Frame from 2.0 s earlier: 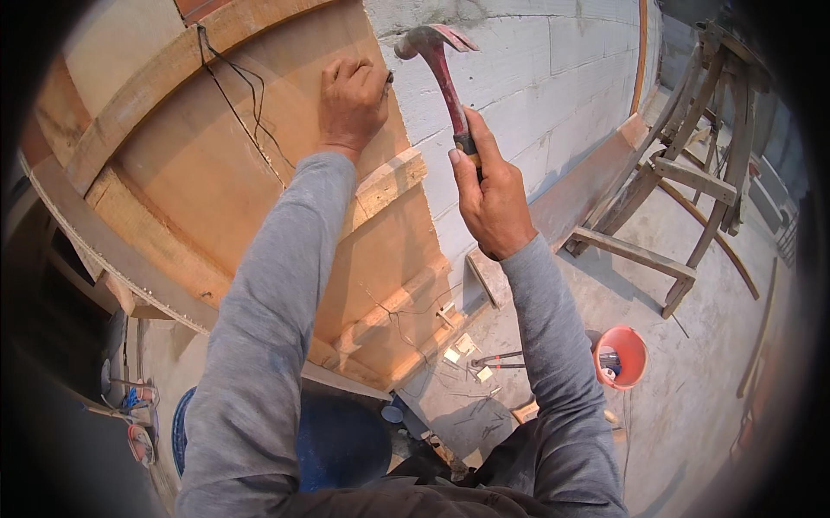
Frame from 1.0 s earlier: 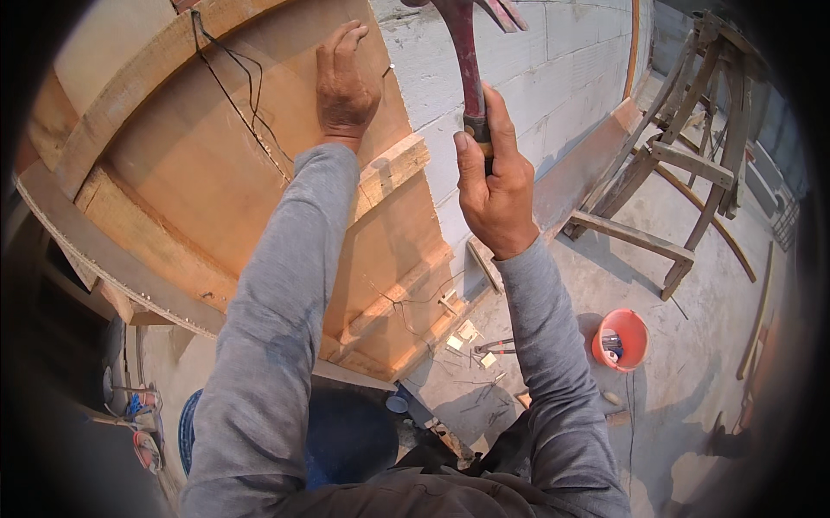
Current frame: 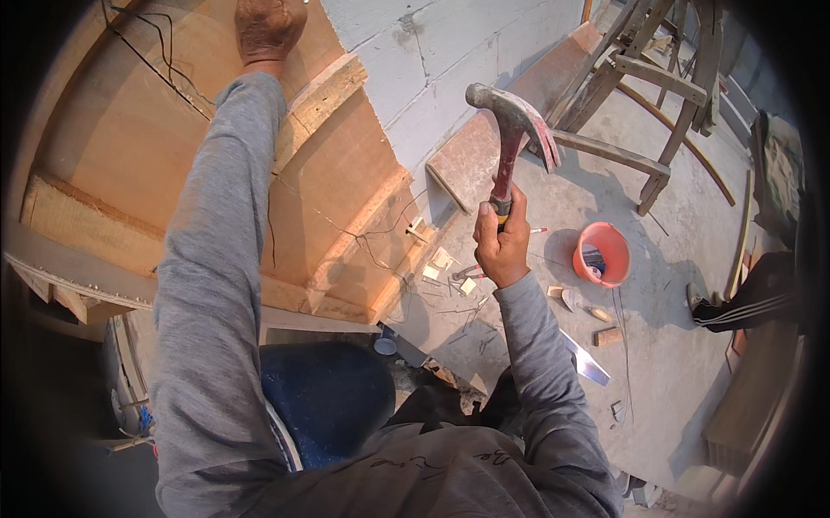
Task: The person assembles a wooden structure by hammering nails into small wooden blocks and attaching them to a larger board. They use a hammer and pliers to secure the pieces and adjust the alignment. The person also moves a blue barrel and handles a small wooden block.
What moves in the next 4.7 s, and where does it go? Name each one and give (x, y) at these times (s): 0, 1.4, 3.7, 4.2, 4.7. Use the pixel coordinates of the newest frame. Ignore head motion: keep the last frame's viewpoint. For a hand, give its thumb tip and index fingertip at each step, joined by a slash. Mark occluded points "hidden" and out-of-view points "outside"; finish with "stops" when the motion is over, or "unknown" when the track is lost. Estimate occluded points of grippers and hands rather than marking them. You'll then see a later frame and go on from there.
red claw hammer: (506, 168) (531, 368) hidden hidden hidden
small plywood block: (431, 272) (431, 272) (433, 224) (422, 216) (470, 280)
left hand: outside (330, 91)/(323, 61) unknown
right hand: (482, 208)/(498, 181) (559, 387)/(567, 372) (433, 228)/(429, 220) (418, 218)/(416, 212) (478, 281)/(471, 277)

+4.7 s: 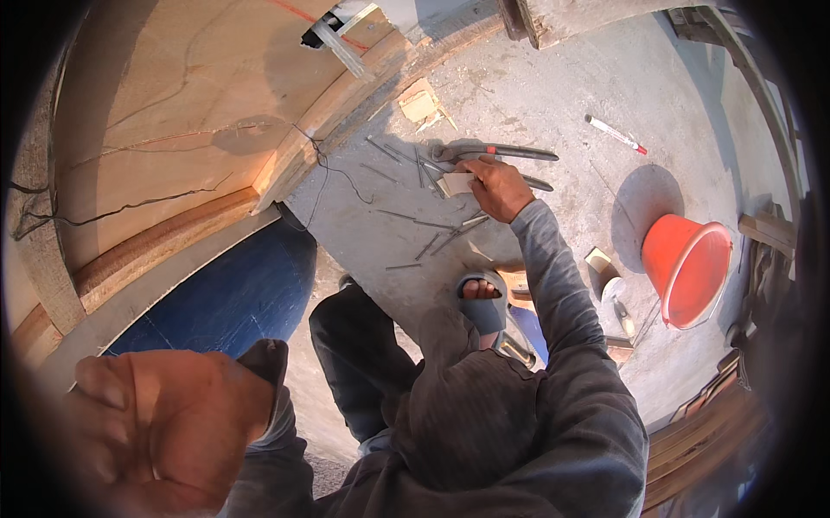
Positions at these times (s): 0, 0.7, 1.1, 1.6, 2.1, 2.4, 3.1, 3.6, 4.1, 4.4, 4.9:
pincers with black and orange handles: (499, 155) (499, 155) (499, 155) (499, 155) (499, 155) (499, 155) (502, 163) (503, 168) (394, 76) (349, 105) (497, 99)
small plywood block: (458, 184) (485, 137) (487, 151) (435, 113) (323, 8) (323, 19) (417, 122) (390, 200) (351, 209) (334, 226) (322, 153)
left hand: (212, 411)/(179, 371) (408, 121)/(398, 105) (411, 128)/(408, 129) (422, 128)/(435, 123) (326, 69)/(319, 48) (338, 61)/(321, 37) (418, 132)/(401, 117) (378, 200)/(373, 198) (335, 213)/(332, 214) (319, 230)/(319, 230) (321, 163)/(310, 159)
right hand: (476, 178)/(466, 163) (498, 147)/(496, 138) (497, 160)/(492, 151) (451, 114)/(445, 101) (365, 16)/outside (382, 15)/(372, 0) (433, 138)/(427, 118) (541, 197)/(537, 156) (441, 93)/(406, 75) (414, 100)/(370, 87) (490, 142)/(499, 109)

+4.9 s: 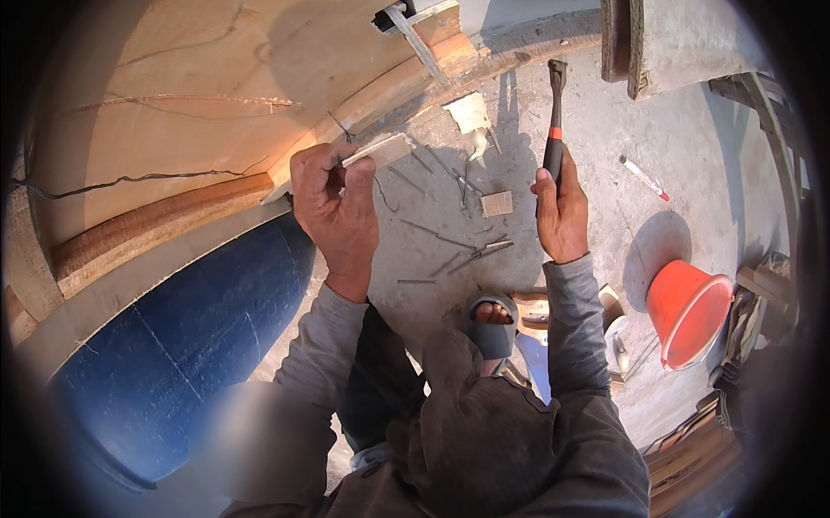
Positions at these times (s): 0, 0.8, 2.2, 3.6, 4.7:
small plywood block: (379, 150) (426, 5) (424, 1) (419, 11) (423, 8)
left hand: (367, 161)/(356, 154) (422, 54)/(412, 18) (416, 18)/(417, 8) (457, 93)/(458, 83) (418, 24)/(454, 27)
right hand: (542, 171)/(554, 139) (458, 7)/outside (457, 30)/(463, 23) (450, 22)/(448, 26) (443, 25)/(458, 38)

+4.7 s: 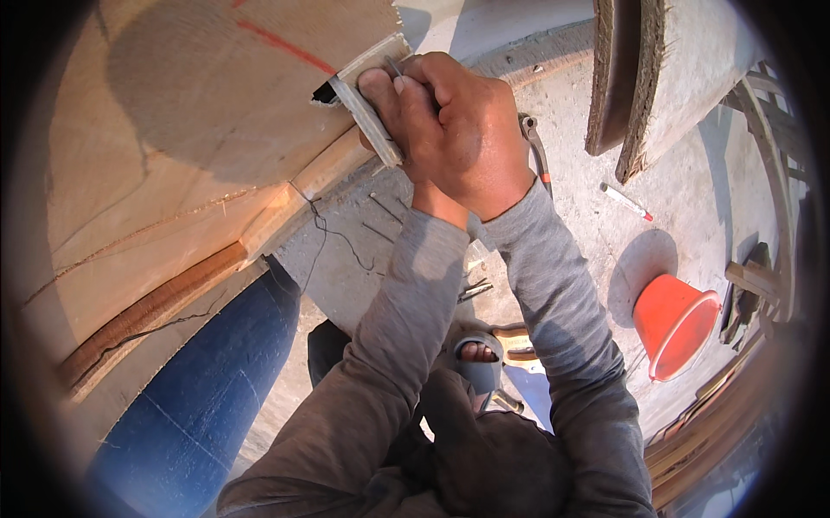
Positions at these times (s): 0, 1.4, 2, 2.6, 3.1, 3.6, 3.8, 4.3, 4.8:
red claw hammer: (506, 401) (493, 383) (547, 413) hidden hidden hidden hidden hidden hidden
small plywood block: (372, 62) (367, 27) (386, 41) (373, 53) (369, 56) (371, 57) (365, 60) stops
long steel nail: (393, 67) (413, 53) (419, 58) hidden hidden (406, 69) (404, 72) (390, 75) (413, 78)
left hand: (367, 84)/(411, 77) (386, 26)/(401, 42) (399, 45)/(416, 56) (384, 51)/(412, 53) (392, 64)/(423, 37) (376, 63)/(409, 63) (370, 66)/(402, 64) (360, 69)/(391, 62) (364, 71)/(389, 64)
right hand: (396, 86)/(415, 97) (483, 394)/(502, 376) (548, 429)/(552, 426) (421, 67)/(445, 37) (395, 51)/(413, 28) (422, 96)/(436, 60) (425, 112)/(436, 88) (409, 104)/(423, 98) (516, 210)/(533, 191)

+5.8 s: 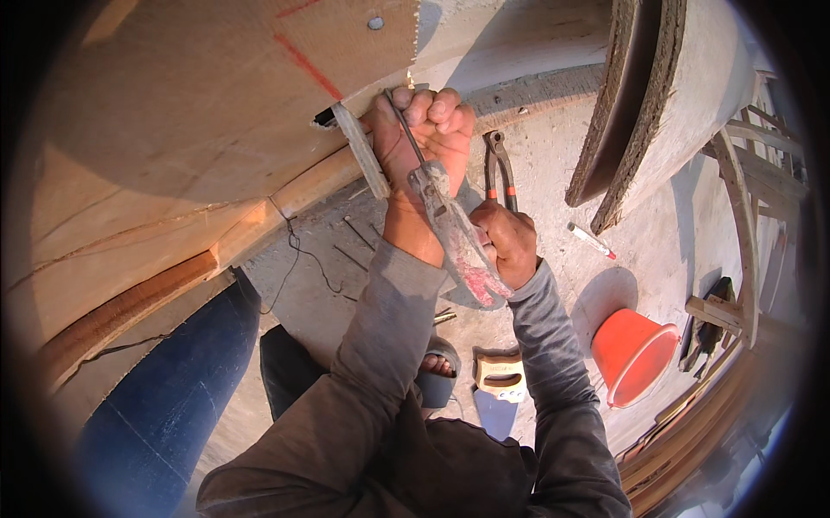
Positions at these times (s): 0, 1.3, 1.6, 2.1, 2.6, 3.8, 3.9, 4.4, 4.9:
red claw hammer: (469, 249) (465, 239) (483, 255) (467, 211) (455, 192) (453, 169) (464, 202) (479, 287) (490, 327)
small plywood block: (370, 100) (372, 96) (372, 95) (371, 95) (369, 94) (373, 94) (372, 94) (388, 100) (388, 100)
long steel nail: (405, 127) (398, 123) (391, 122) (396, 115) (388, 117) (384, 107) (382, 108) (381, 98) hidden
left hand: (368, 92)/(393, 107) (364, 94)/(387, 103) (361, 99)/(392, 101) (360, 96)/(399, 99) (356, 102)/(396, 102) (345, 101)/(399, 86) (345, 103)/(403, 85) (381, 226)/(397, 218) unknown
right hand: (457, 261)/(472, 233) (459, 255)/(483, 214) (476, 272)/(488, 237) (465, 251)/(482, 204) (466, 241)/(486, 189) (463, 201)/(487, 164) (464, 224)/(484, 183) (460, 324)/(460, 302) (477, 373)/(455, 358)

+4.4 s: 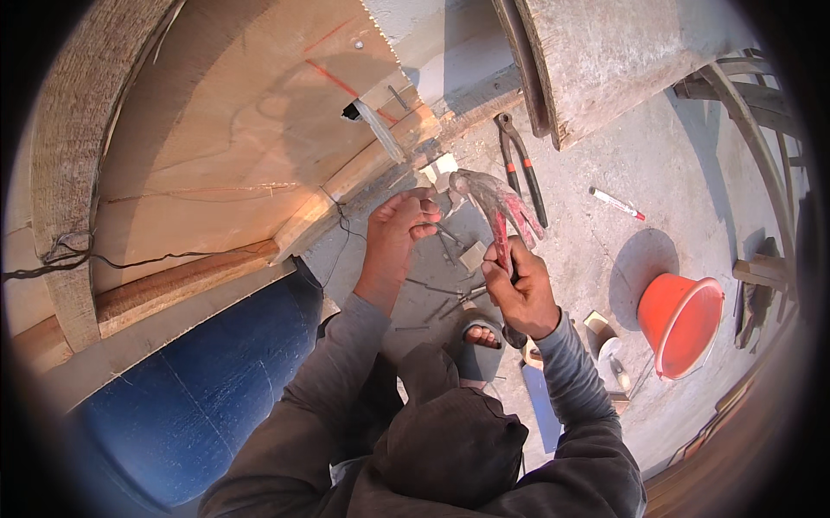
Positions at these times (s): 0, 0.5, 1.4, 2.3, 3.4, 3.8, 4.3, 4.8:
red claw hammer: (501, 240) (513, 307) (376, 202) (399, 217) (443, 348) (489, 314) (497, 351) (497, 351)
small plywood block: (595, 321) (595, 321) (595, 321) (595, 321) (595, 321) (595, 321) (591, 312) (529, 300)
right hand: (486, 271)/(484, 252) (485, 286)/(471, 283) (330, 197)/(345, 195) (326, 175)/(326, 183) (412, 344)/(429, 342) (503, 334)/(500, 315) (582, 328)/(590, 315) (541, 310)/(538, 301)

